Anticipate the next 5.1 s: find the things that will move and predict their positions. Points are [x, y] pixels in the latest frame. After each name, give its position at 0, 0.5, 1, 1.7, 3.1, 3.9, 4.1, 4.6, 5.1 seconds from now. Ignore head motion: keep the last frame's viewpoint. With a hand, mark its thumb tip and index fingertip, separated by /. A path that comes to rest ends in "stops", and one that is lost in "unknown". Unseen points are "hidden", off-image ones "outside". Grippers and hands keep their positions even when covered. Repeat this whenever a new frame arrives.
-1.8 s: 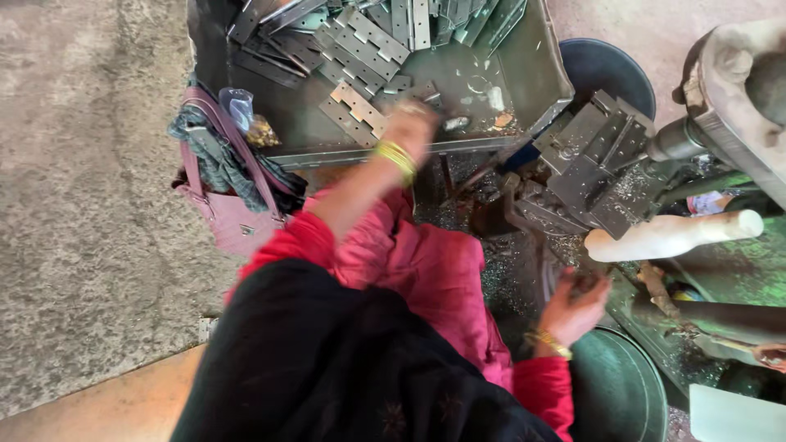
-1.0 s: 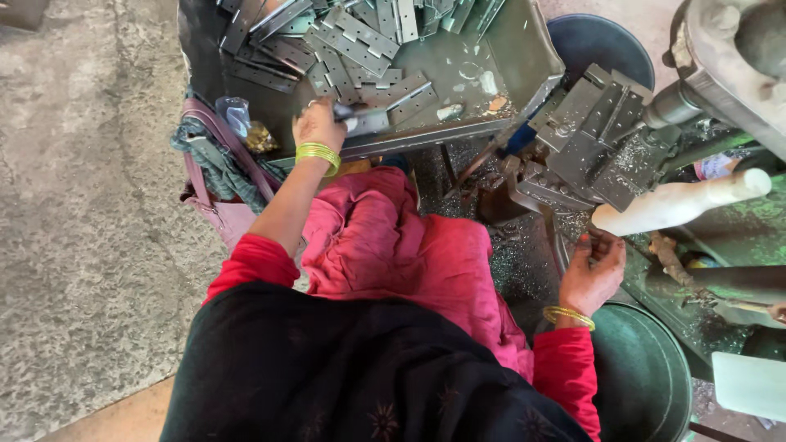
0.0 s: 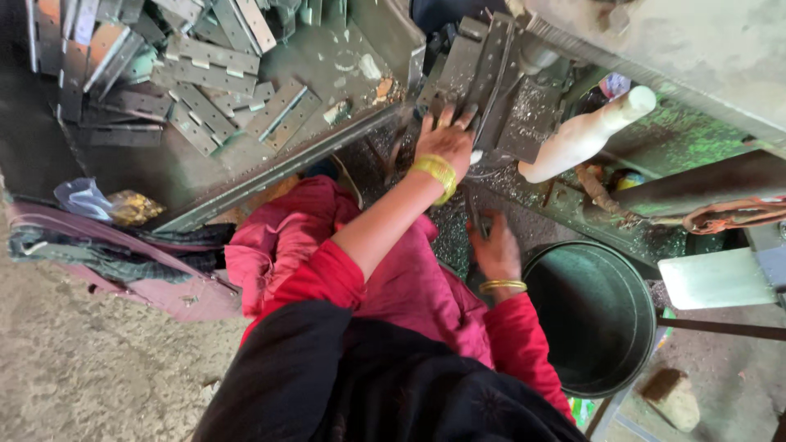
bent metal press lever: [474, 219] [465, 224] [492, 217] [493, 213] [529, 208] [484, 216] [494, 209] [499, 209] [500, 212]
steel butt hinge: [491, 68] [485, 60] [538, 67] [530, 61] hidden hidden hidden hidden hidden
left hand: [460, 147]/[465, 138] [449, 133]/[452, 125] [516, 107]/[517, 90] [504, 105]/[504, 91] [539, 117]/[549, 106] [504, 136]/[506, 118] [491, 136]/[488, 124] [507, 120]/[501, 114] [513, 106]/[506, 90]
right hand: [466, 229]/[479, 224] [460, 247]/[464, 246] [484, 229]/[496, 233] [483, 234]/[494, 237] [553, 186]/[570, 176] [476, 235]/[484, 237] [489, 226]/[504, 227] stops

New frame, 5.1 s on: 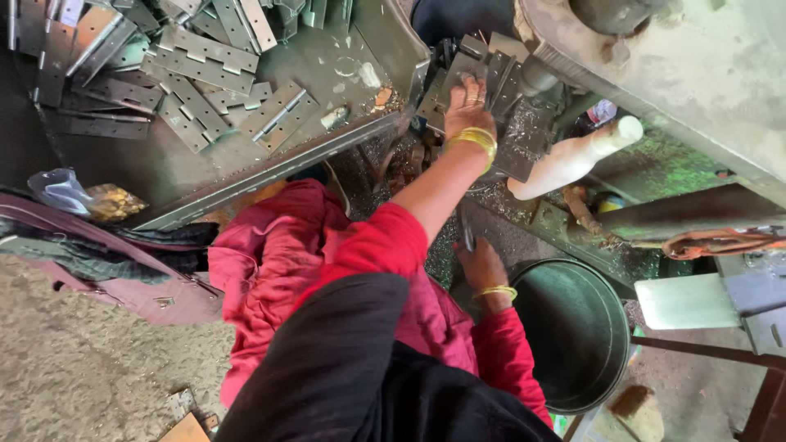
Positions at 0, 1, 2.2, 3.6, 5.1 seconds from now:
bent metal press lever: [467, 231] [475, 222] [451, 248] [455, 241] [472, 216]
steel butt hinge: [280, 117] [278, 100] [484, 113] [495, 100] hidden
left hand: [479, 128]/[473, 113] [287, 113]/[279, 93] [455, 178]/[458, 156] [469, 134]/[474, 117] [468, 154]/[481, 136]
right hand: [455, 248]/[471, 251] [517, 197]/[520, 200] [440, 263]/[454, 264] [446, 259]/[457, 265] [485, 219]/[495, 211]

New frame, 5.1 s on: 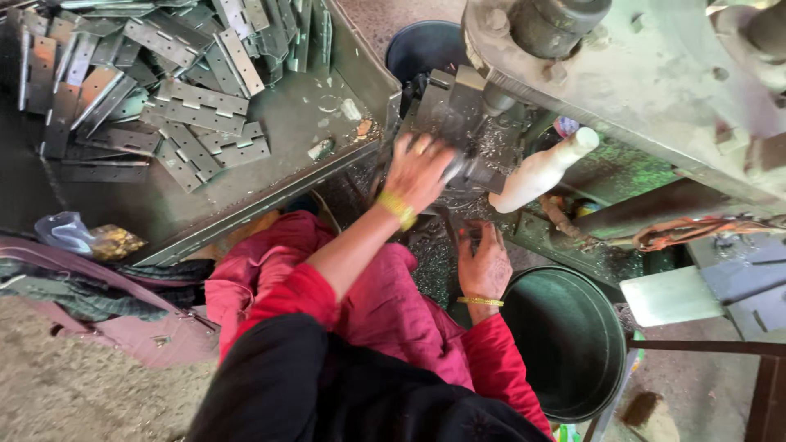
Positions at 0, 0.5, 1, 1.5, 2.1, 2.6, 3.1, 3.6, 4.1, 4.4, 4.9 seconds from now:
bent metal press lever: [451, 231] [451, 226] [443, 254] [443, 254] [452, 246] [446, 252] [449, 250] [464, 221] [464, 221] [464, 221] [460, 228]
steel butt hinge: [201, 108] [201, 108] [201, 108] [201, 108] [201, 108] [201, 108] [201, 108] [207, 99] [292, 133] [430, 156] [469, 115]
steel butt hinge: [233, 65] [233, 65] [233, 65] [233, 65] [233, 65] [233, 65] [233, 65] [233, 65] [263, 101] [263, 108] [263, 108]
left hand: [442, 174]/[452, 157] [438, 175]/[438, 155] [444, 186]/[441, 171] [439, 178]/[439, 169] [443, 166]/[441, 165] [450, 145]/[449, 132] [431, 153]/[436, 136] [219, 107]/[220, 89] [277, 135]/[277, 128] [416, 158]/[412, 141] [447, 185]/[440, 174]
right hand: [463, 233]/[471, 225] [457, 235]/[469, 227] [440, 272]/[449, 277] [437, 271]/[447, 277] [443, 269]/[451, 273] [443, 265]/[454, 272] [447, 265]/[459, 262] [502, 192]/[513, 193] [495, 200]/[500, 195] [486, 203]/[494, 201] [462, 239]/[474, 228]

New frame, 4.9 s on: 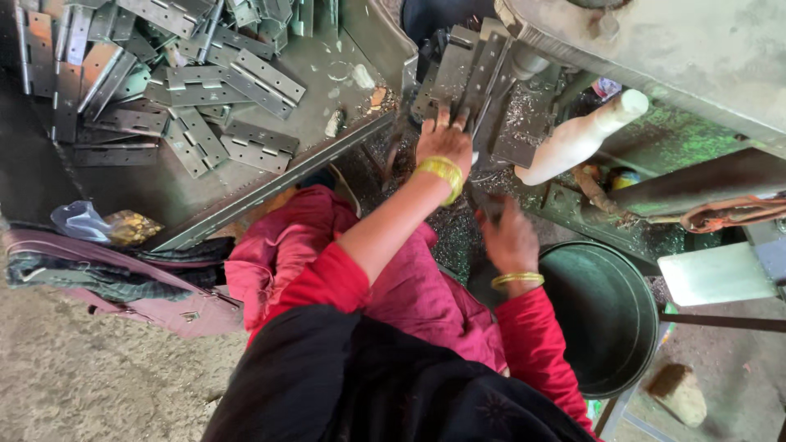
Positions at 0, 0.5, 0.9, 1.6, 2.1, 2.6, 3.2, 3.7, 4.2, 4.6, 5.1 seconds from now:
bent metal press lever: [479, 206] [477, 220] [475, 220] [467, 230] [466, 229] [464, 228] [472, 220] [472, 218] [489, 215] [478, 211] [463, 228]
steel butt hinge: [489, 83] [490, 78] [492, 74] [495, 79] [490, 81] [485, 75] [490, 64] hidden hidden hidden hidden
left hand: [465, 160]/[458, 147] [458, 164]/[462, 138] [453, 144]/[460, 128] [474, 119]/[470, 116] [471, 114]/[467, 110] [470, 113]/[465, 109] [464, 107]/[461, 106] [471, 110]/[464, 109] [516, 115]/[519, 95] [457, 163]/[453, 154] [458, 153]/[457, 144]
right hand: [482, 217]/[495, 206] [469, 241]/[475, 243] [470, 238]/[482, 241] [459, 243]/[472, 248] [458, 241]/[471, 248] [455, 245]/[466, 250] [463, 241]/[475, 245] [477, 231]/[509, 219] [508, 192]/[517, 186] [494, 206]/[504, 196] [456, 246]/[469, 249]

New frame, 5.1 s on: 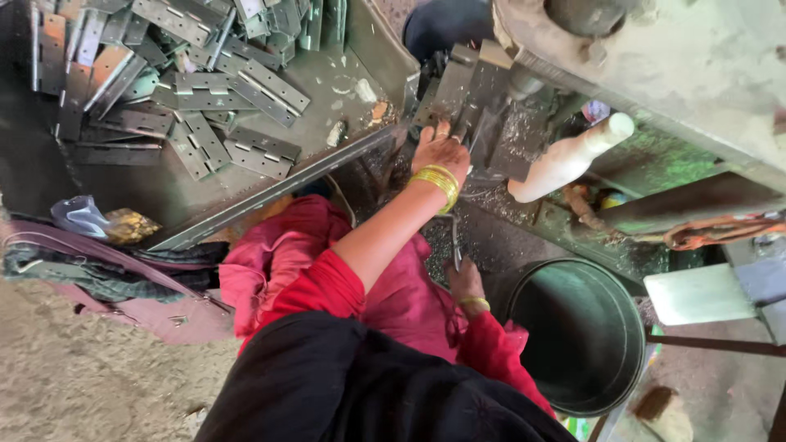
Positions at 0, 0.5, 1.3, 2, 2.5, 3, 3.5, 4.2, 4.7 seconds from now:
bent metal press lever: [456, 243] [457, 243] [461, 248] [463, 239] [469, 209] [469, 209] [469, 209] [469, 209] [465, 216]
steel butt hinge: [262, 152] [262, 152] [262, 152] [262, 152] [271, 152] [289, 137] [291, 131] [391, 123] [472, 127]
left hand: [454, 170]/[452, 161] [467, 150]/[463, 151] [474, 125]/[471, 108] [476, 123]/[474, 112] [265, 160]/[275, 122] [287, 139]/[271, 109] [294, 136]/[265, 105] [364, 122]/[374, 108] [459, 176]/[459, 154]
right hand: [448, 261]/[461, 265] [454, 258]/[464, 262] [453, 262]/[462, 263] [452, 260]/[465, 261] [507, 196]/[512, 192] [506, 199]/[516, 192] [496, 194]/[504, 192] [488, 198]/[496, 197] [469, 220]/[481, 212]

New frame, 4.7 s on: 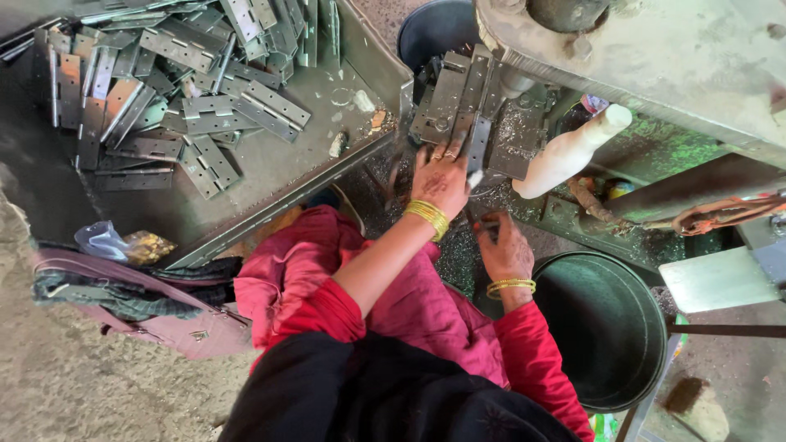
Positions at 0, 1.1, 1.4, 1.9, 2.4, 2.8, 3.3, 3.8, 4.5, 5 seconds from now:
bent metal press lever: [472, 223] [477, 228] [469, 242] [474, 243] [478, 239] [471, 245] [493, 223] [493, 223] [480, 246] [482, 243]
steel butt hinge: [470, 138] [477, 110] [478, 109] [483, 102] [482, 96] [489, 86] hidden hidden hidden hidden
left hand: [463, 183]/[462, 162] [463, 162]/[464, 145] [462, 163]/[458, 157] [459, 157]/[466, 140] [465, 145]/[473, 128] [481, 121]/[480, 106] [478, 157]/[483, 148] [463, 161]/[468, 155] [467, 161]/[466, 155] [462, 148]/[471, 122]
right hand: [476, 227]/[488, 218] [471, 254]/[483, 254] [461, 257]/[475, 263] [469, 260]/[476, 262] [473, 258]/[485, 264] [463, 262]/[474, 264] [533, 190]/[542, 180] [520, 200]/[529, 188] [478, 260]/[487, 259] [476, 261]/[487, 263]

